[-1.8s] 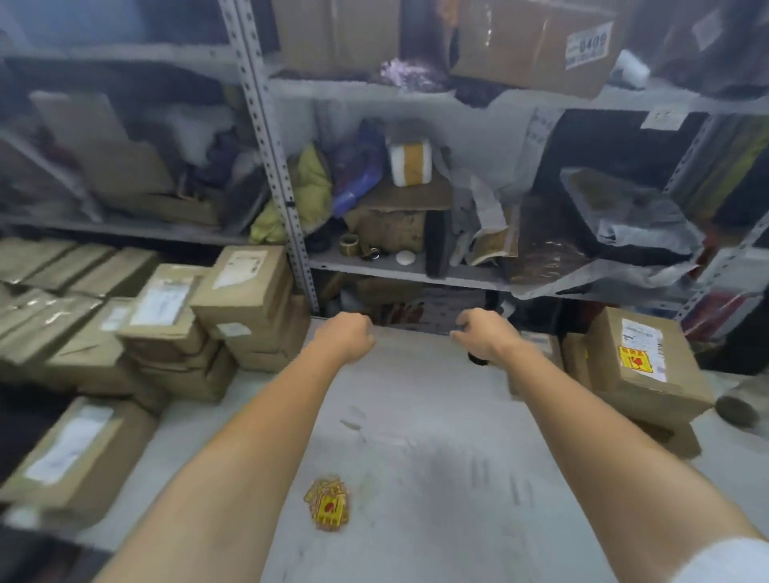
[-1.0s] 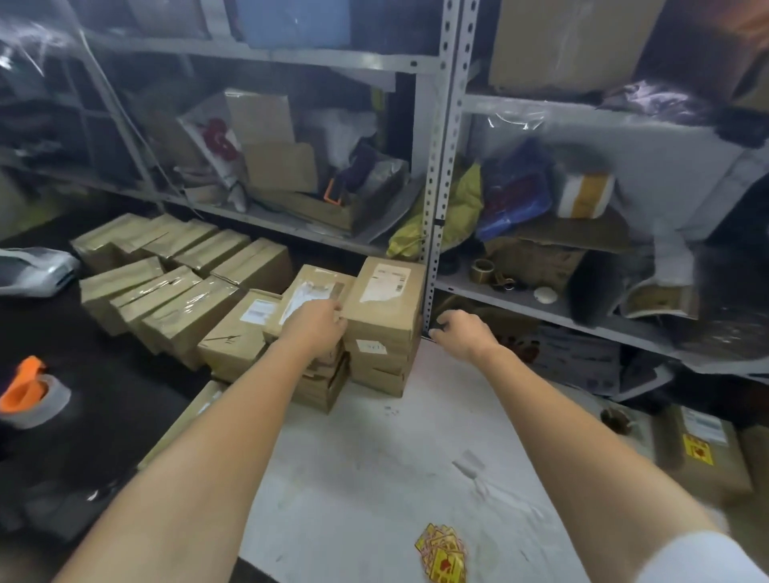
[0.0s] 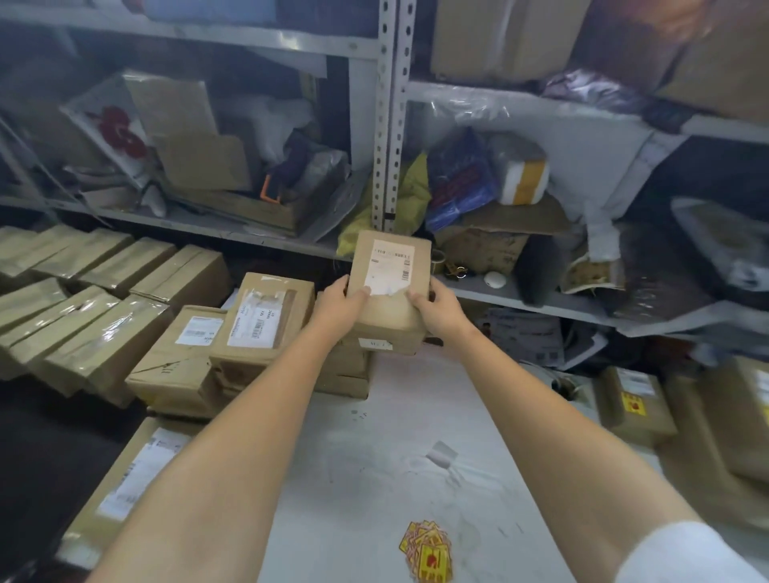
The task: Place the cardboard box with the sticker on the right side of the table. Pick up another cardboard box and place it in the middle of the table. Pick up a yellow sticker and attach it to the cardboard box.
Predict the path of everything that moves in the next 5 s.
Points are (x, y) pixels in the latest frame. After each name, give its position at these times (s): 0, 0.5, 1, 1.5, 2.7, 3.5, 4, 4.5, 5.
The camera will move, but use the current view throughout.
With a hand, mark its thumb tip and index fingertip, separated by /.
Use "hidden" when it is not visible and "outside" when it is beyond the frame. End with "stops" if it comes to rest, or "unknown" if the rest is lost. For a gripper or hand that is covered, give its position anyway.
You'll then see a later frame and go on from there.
cardboard box with torn pale label: (389, 286) (555, 398) (582, 492) (566, 513) (567, 514) (579, 526) stops
yellow and red fragile sticker: (434, 561) (434, 561) (434, 561) (434, 561) (438, 555) (560, 470) (576, 487) (574, 475) (578, 489)
left hand: (366, 286)/(356, 274) (540, 407)/(518, 383) (566, 502)/(549, 475) (547, 522)/(533, 493) (449, 576)/(438, 551) (573, 480)/(568, 462) (590, 492)/(590, 473) (570, 478)/(562, 466) (584, 477)/(587, 464)
right hand: (412, 291)/(417, 274) (580, 407)/(578, 383) (607, 507)/(602, 475) (589, 522)/(587, 495) (585, 520)/(583, 496) (594, 474)/(588, 476) (591, 483)/(587, 492) (604, 489)/(596, 487) (600, 490)/(600, 490)

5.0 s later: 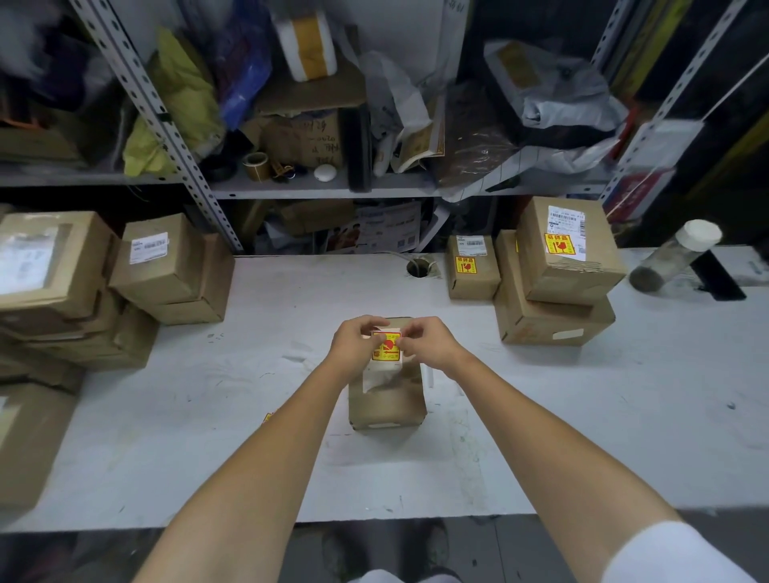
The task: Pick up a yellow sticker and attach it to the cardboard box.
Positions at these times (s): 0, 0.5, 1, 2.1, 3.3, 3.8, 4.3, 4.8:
yellow and red fragile sticker: (386, 346) (386, 348) (380, 354) (389, 346) (382, 337) (378, 349) (354, 350) (353, 359)
left hand: (381, 334)/(387, 323) (381, 332)/(383, 330) (382, 336)/(388, 335) (386, 343)/(390, 345) (367, 346)/(374, 342) (362, 337)/(372, 340) (350, 351)/(351, 338) (344, 353)/(353, 341)
right hand: (397, 341)/(397, 342) (400, 345)/(399, 345) (396, 348)/(392, 348) (395, 343)/(390, 350) (469, 343)/(463, 351) (462, 355)/(456, 353) (409, 365)/(416, 351) (409, 366)/(417, 351)

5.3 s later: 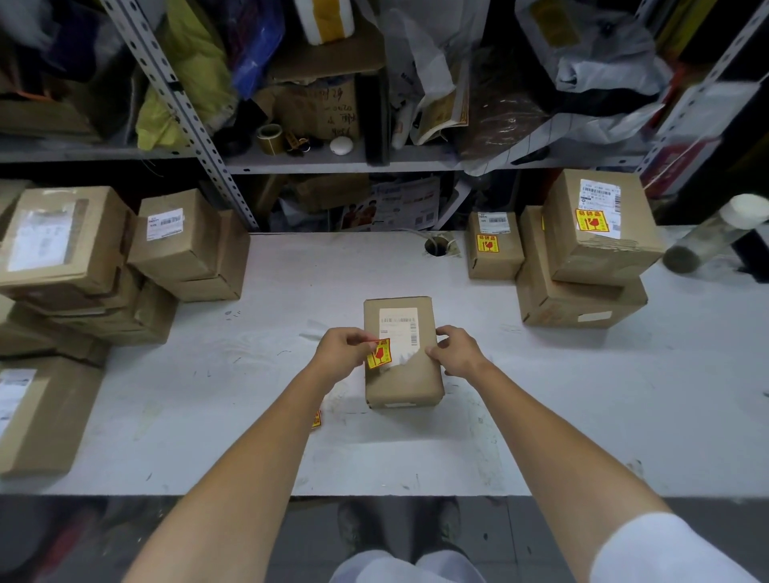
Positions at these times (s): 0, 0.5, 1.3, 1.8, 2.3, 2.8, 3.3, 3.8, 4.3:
cardboard box with torn pale label: (402, 352) (403, 351) (403, 351) (402, 350) (424, 300) (470, 250) (491, 215) (492, 219) (495, 221)
yellow and red fragile sticker: (379, 353) (383, 357) (383, 358) (380, 356) (399, 306) (449, 251) (477, 209) (479, 209) (484, 209)
left hand: (372, 344)/(376, 341) (383, 356)/(381, 344) (388, 342)/(370, 328) (387, 360)/(375, 333) (402, 312)/(389, 288) (456, 256)/(446, 236) (482, 215)/(471, 199) (484, 214)/(475, 202) (489, 214)/(478, 203)
right hand: (427, 347)/(435, 331) (426, 346)/(435, 331) (429, 347)/(431, 333) (427, 346)/(427, 332) (442, 304)/(454, 282) (493, 255)/(501, 235) (515, 210)/(522, 199) (513, 213)/(522, 203) (518, 212)/(526, 204)

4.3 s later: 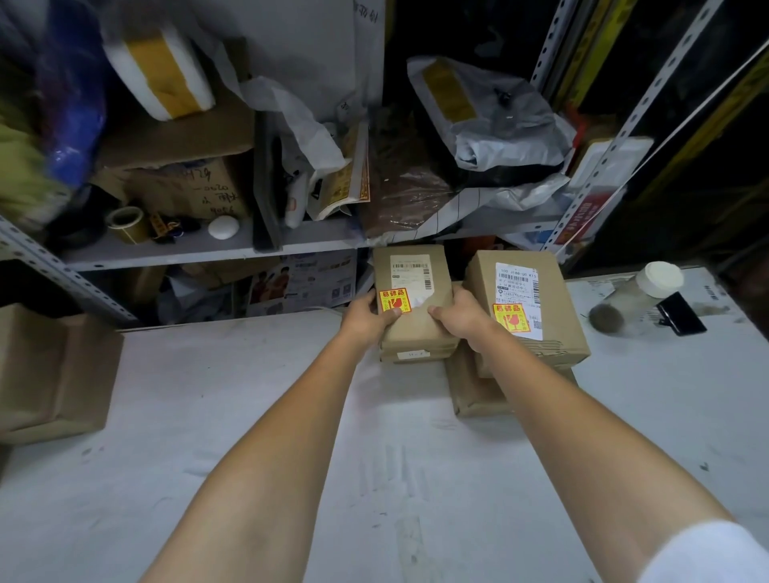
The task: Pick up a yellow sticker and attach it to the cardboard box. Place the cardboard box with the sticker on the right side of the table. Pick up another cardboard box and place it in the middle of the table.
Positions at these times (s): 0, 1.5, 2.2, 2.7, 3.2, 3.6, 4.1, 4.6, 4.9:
small cardboard box with white barcode label: (29, 367) (29, 367) (29, 367) (23, 363) (27, 358) (107, 390) (276, 456) (313, 485) (314, 487)
left hand: (401, 311)/(389, 293) (139, 450)/(143, 420) outside outside outside (7, 439)/(11, 410) (235, 511)/(233, 478) (284, 538)/(274, 492) (286, 537)/(272, 491)
right hand: (433, 307)/(442, 292) (256, 418)/(272, 382) (28, 425)/(58, 392) outside outside (71, 424)/(85, 377) (284, 481)/(284, 444) (325, 517)/(327, 477) (324, 521)/(330, 473)

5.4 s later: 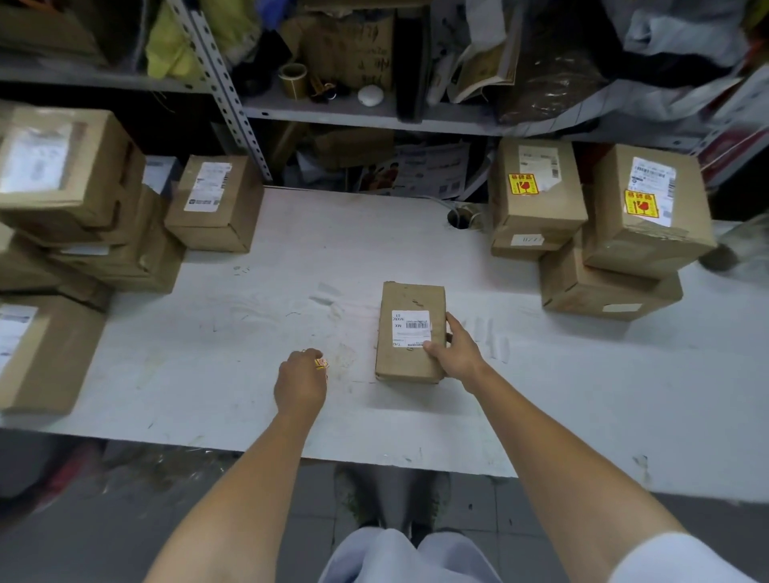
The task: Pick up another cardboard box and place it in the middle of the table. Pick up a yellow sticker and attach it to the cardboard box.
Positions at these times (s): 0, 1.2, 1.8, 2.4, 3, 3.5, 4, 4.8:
yellow and red fragile sticker: (320, 364) (321, 381) (320, 361) (419, 292) (433, 296) (433, 291) (406, 299) (413, 291)
left hand: (316, 368)/(317, 355) (320, 391)/(317, 371) (313, 362)/(311, 348) (416, 299)/(416, 278) (398, 313)/(400, 302) (428, 293)/(419, 279) (388, 288)/(410, 288) (395, 287)/(398, 282)
right hand: (425, 344)/(442, 312) (425, 342)/(443, 312) (426, 341)/(442, 312) (425, 287)/(420, 300) (454, 313)/(450, 315) (433, 327)/(446, 316) (447, 298)/(449, 299) (423, 303)/(423, 302)

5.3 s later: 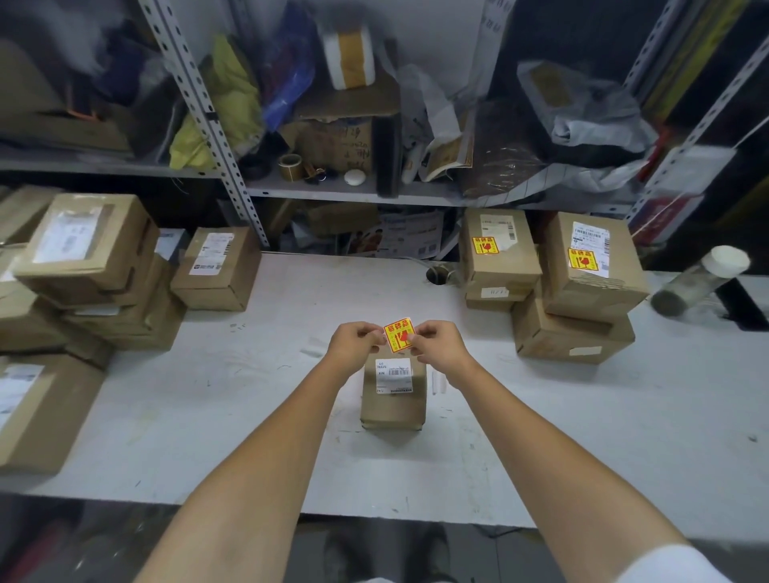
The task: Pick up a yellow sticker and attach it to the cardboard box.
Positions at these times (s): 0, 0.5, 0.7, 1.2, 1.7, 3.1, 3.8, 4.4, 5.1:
yellow and red fragile sticker: (399, 334) (401, 343) (403, 344) (402, 346) (400, 346) (394, 348) (390, 351) (396, 353) (380, 355)
left hand: (379, 337)/(383, 333) (381, 334)/(389, 338) (384, 334)/(390, 338) (383, 338)/(393, 343) (384, 343)/(391, 350) (376, 344)/(379, 344) (391, 345)/(391, 343) (393, 344)/(392, 342) (366, 353)/(367, 346)
right hand: (410, 335)/(410, 336) (410, 341)/(409, 341) (411, 343)/(410, 342) (411, 344)/(410, 345) (409, 344)/(408, 345) (403, 346)/(402, 346) (397, 340)/(395, 340) (414, 347)/(412, 346) (461, 363)/(457, 360)

